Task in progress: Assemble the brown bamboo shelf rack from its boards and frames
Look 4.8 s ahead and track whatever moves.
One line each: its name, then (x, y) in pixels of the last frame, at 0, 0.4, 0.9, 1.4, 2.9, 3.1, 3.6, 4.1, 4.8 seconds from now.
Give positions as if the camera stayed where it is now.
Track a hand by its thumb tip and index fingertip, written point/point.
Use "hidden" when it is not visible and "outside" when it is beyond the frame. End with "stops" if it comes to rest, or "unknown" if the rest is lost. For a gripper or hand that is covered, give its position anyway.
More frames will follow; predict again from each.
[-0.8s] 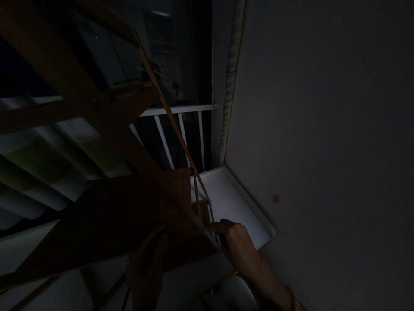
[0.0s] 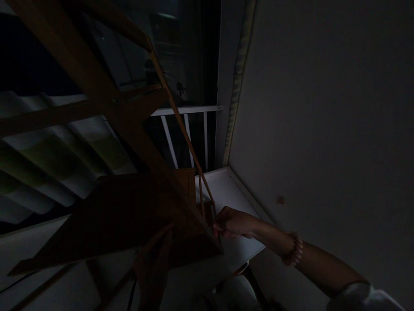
small metal hex key: (212, 229) (216, 231) (221, 230) (220, 229) (220, 229) (220, 230) (219, 229) (218, 232) (222, 230)
right hand: (217, 230)/(216, 238) (229, 252)/(213, 221) (237, 238)/(223, 237) (222, 221)/(225, 232) (230, 228)/(222, 228) (231, 230)/(223, 231) (230, 231)/(222, 236) (220, 230)/(224, 242) (233, 238)/(226, 241)

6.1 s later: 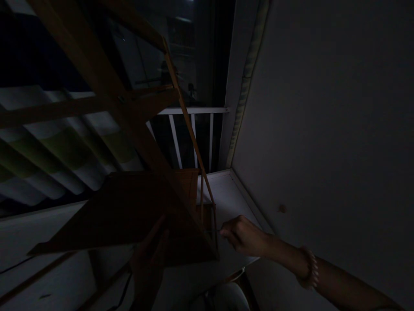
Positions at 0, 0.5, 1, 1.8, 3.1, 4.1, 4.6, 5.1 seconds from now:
right hand: (224, 236)/(225, 246) (219, 231)/(222, 245) (232, 241)/(216, 231) (216, 221)/(218, 236) (225, 229)/(220, 237) (228, 236)/(218, 235) (226, 231)/(223, 238) (220, 228)/(213, 222)

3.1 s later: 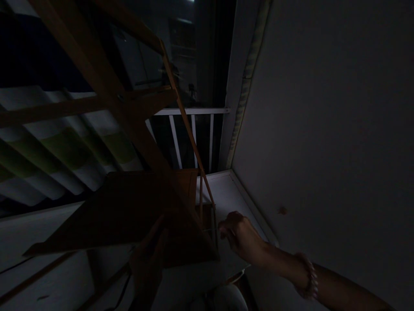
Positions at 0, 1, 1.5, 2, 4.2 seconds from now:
right hand: (225, 230)/(219, 238) (228, 238)/(217, 237) (225, 233)/(223, 239) (219, 230)/(213, 223) (220, 231)/(217, 233)

